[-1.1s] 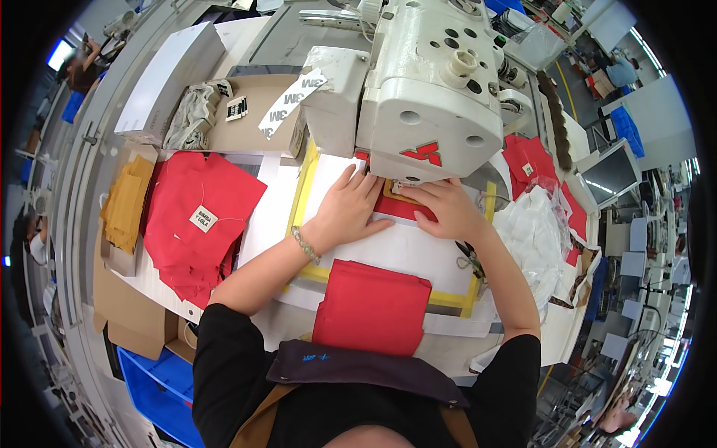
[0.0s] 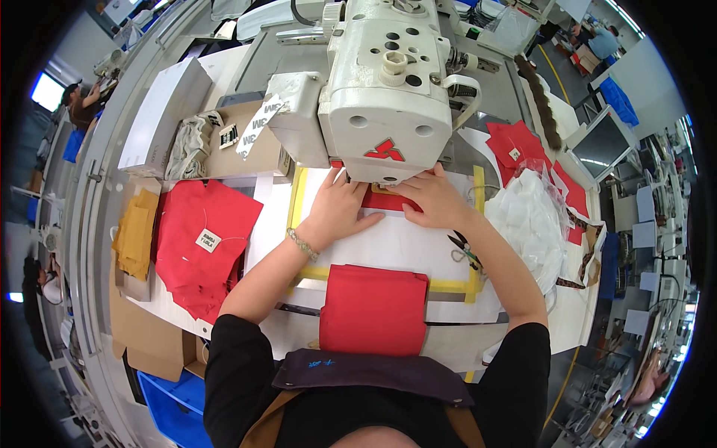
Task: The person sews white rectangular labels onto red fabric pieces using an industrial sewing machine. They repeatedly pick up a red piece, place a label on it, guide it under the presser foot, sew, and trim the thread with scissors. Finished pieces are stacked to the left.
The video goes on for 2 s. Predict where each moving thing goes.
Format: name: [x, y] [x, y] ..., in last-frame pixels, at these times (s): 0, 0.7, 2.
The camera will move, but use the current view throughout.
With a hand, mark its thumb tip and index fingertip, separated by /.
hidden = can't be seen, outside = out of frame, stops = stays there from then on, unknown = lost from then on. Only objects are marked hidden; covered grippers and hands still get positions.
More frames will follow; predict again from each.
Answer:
left hand: [380, 215]/[364, 177] [380, 211]/[366, 172] [359, 208]/[371, 198]
right hand: [408, 204]/[394, 190] [410, 213]/[401, 190] [408, 218]/[404, 205]

